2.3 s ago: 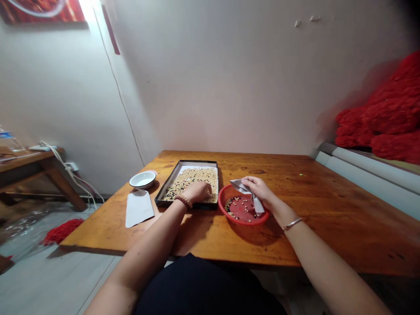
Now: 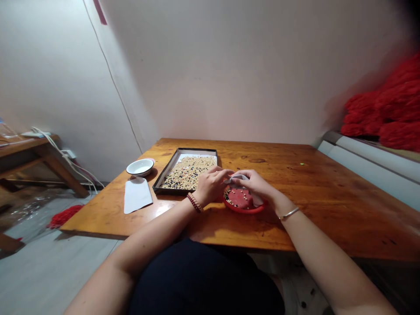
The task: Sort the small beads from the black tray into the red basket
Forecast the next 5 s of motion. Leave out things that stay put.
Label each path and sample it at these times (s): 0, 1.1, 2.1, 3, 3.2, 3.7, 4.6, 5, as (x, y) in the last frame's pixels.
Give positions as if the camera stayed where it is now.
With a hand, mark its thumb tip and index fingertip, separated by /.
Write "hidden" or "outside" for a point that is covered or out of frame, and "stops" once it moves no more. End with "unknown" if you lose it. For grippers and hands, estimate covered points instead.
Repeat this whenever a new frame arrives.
small white pouch: (245, 184) (242, 181) (241, 181) (237, 184) (239, 184) (242, 187) (244, 192) (241, 194)
left hand: (232, 179)/(232, 175) (232, 178)/(230, 177) (233, 179)/(230, 175) (192, 176)/(192, 177) (193, 177)/(194, 179) (194, 178)/(194, 180) (232, 184)/(231, 181) (231, 184)/(227, 185)

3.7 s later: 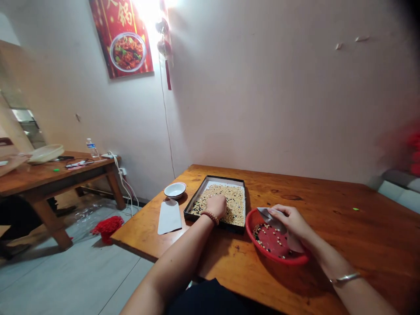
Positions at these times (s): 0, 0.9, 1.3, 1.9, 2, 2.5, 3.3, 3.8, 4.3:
small white pouch: (279, 225) (282, 232) (279, 233) (279, 227) (277, 228) (278, 223) (276, 230) (303, 217) (287, 228)
left hand: (225, 206)/(224, 207) (267, 219)/(266, 216) (265, 220)/(261, 219) (265, 221)/(264, 219) (265, 218)/(263, 217) (262, 211)/(261, 212) (260, 212)/(257, 209) (231, 191)/(231, 194) (227, 203)/(224, 203)
right hand: (268, 210)/(268, 217) (270, 209)/(266, 218) (269, 207)/(265, 215) (269, 206)/(270, 212) (266, 208)/(268, 214) (273, 205)/(271, 208) (266, 213)/(264, 216) (300, 193)/(294, 201) (266, 219)/(271, 222)

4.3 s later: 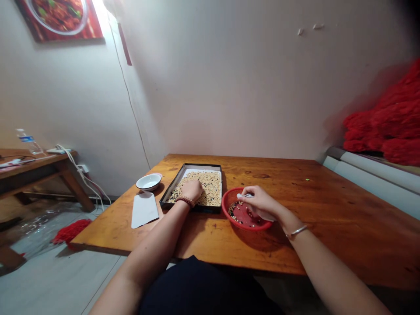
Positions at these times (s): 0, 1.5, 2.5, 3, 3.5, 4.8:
left hand: (203, 190)/(200, 191) (237, 198)/(237, 196) (228, 193)/(228, 191) (201, 187)/(202, 190) (202, 190)/(200, 192) (229, 188)/(229, 188)
right hand: (237, 199)/(241, 201) (240, 186)/(243, 198) (237, 196)/(235, 198) (236, 196)/(237, 201) (236, 194)/(236, 197) (240, 186)/(242, 196)

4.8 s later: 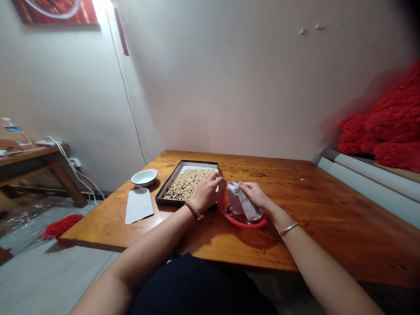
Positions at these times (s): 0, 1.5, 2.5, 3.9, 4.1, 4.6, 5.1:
small white pouch: (243, 200) (244, 206) (247, 206) (246, 207) (247, 210) (245, 212) (247, 208)
left hand: (226, 185)/(226, 186) (231, 191)/(227, 193) (233, 196)/(226, 193) (232, 193)/(226, 194) (234, 196)/(226, 196) (233, 199)/(229, 195) (229, 193)/(228, 194)
right hand: (237, 183)/(239, 194) (233, 191)/(230, 196) (234, 192)/(234, 194) (233, 192)/(230, 199) (231, 196)/(230, 203) (229, 196)/(228, 204) (231, 197)/(230, 198)

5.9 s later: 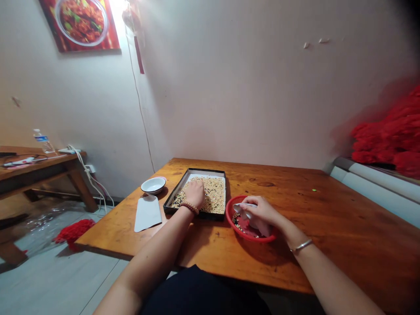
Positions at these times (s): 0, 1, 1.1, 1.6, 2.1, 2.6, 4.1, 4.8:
left hand: (206, 190)/(203, 188) (205, 191)/(207, 192) (206, 190)/(207, 191) (207, 192)/(206, 193) (208, 195)/(206, 195) (236, 194)/(237, 193) (238, 201)/(232, 203) (229, 192)/(232, 195)
right hand: (241, 205)/(241, 210) (242, 200)/(242, 205) (243, 199)/(242, 203) (244, 197)/(242, 201) (245, 196)/(242, 200) (245, 194)/(242, 200) (241, 200)/(238, 205) (243, 198)/(245, 202)

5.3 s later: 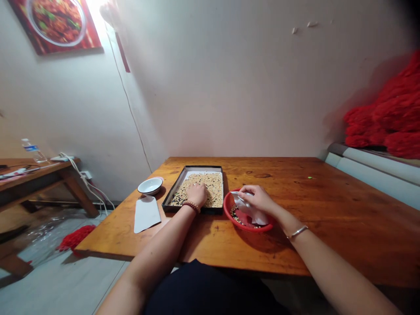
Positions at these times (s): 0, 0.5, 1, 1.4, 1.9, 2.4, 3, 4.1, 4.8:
left hand: (205, 190)/(204, 190) (201, 190)/(204, 189) (204, 189)/(203, 191) (206, 190)/(204, 191) (210, 192)/(207, 193) (211, 187)/(210, 189) (238, 193)/(238, 192) (235, 191)/(228, 191) (234, 191)/(228, 190)
right hand: (238, 194)/(240, 198) (237, 200)/(239, 202) (236, 198)/(239, 202) (236, 197)/(240, 200) (241, 188)/(243, 192) (244, 184)/(244, 188) (244, 183)/(241, 193) (240, 188)/(238, 191) (239, 190)/(237, 193)

